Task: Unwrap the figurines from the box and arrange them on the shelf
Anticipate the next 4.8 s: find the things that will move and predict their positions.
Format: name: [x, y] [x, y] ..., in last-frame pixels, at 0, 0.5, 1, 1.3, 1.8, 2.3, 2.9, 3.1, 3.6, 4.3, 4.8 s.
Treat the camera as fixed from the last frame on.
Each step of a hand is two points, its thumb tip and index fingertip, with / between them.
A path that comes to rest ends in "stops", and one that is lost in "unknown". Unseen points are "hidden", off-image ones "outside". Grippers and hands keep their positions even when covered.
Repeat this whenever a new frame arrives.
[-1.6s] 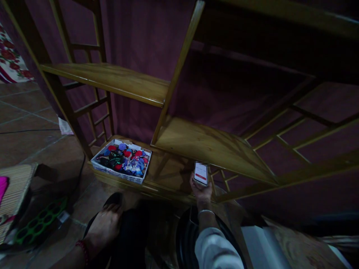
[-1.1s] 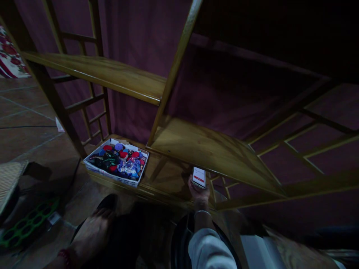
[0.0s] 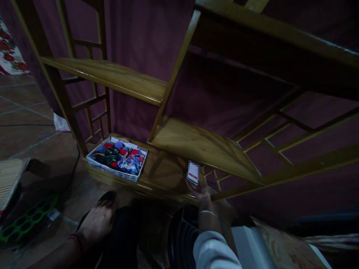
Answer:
left hand: [111, 214]/[116, 215] [112, 212]/[115, 214] [112, 213]/[114, 215] [111, 213]/[114, 214] [109, 215]/[113, 215] [102, 213]/[104, 213] [97, 211]/[99, 212] [100, 211]/[101, 213] stops

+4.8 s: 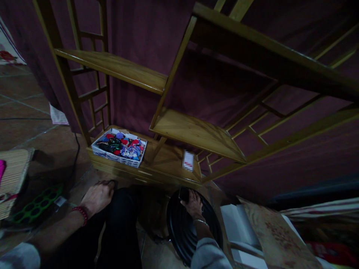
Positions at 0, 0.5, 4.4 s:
right hand: [183, 202]/[187, 192] [185, 205]/[186, 193] [133, 191]/[136, 182]

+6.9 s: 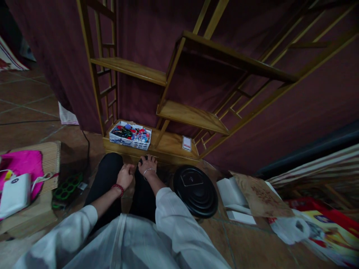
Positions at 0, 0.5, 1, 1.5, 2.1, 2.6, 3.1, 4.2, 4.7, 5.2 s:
left hand: [129, 172]/[134, 168] [129, 156]/[132, 147] [130, 147]/[133, 138] [133, 142]/[132, 140] [135, 142]/[134, 141] [127, 140]/[129, 135] [126, 139]/[126, 132] [130, 139]/[130, 130] stops
right hand: [140, 163]/[142, 158] [141, 163]/[143, 158] [141, 163]/[143, 159] [139, 163]/[141, 159] [139, 163]/[141, 159] [139, 163]/[141, 159] [136, 163]/[138, 158] [139, 160]/[140, 155] [138, 157]/[139, 152] [136, 140]/[137, 141]

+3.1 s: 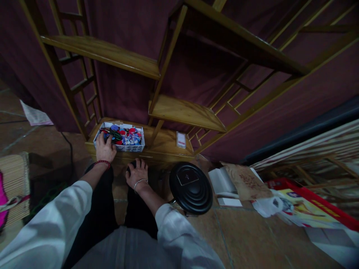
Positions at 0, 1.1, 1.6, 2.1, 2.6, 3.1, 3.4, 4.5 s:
left hand: [113, 145]/[113, 136] [117, 144]/[117, 133] [116, 144]/[117, 132] [116, 145]/[117, 135] [116, 147]/[117, 136] [119, 148]/[122, 138] [121, 148]/[123, 140] [122, 145]/[121, 139]
right hand: [127, 173]/[129, 165] [130, 168]/[132, 162] [129, 165]/[129, 158] [125, 145]/[126, 145] [125, 142]/[125, 143] [130, 141]/[130, 141] [135, 141]/[137, 136] unknown

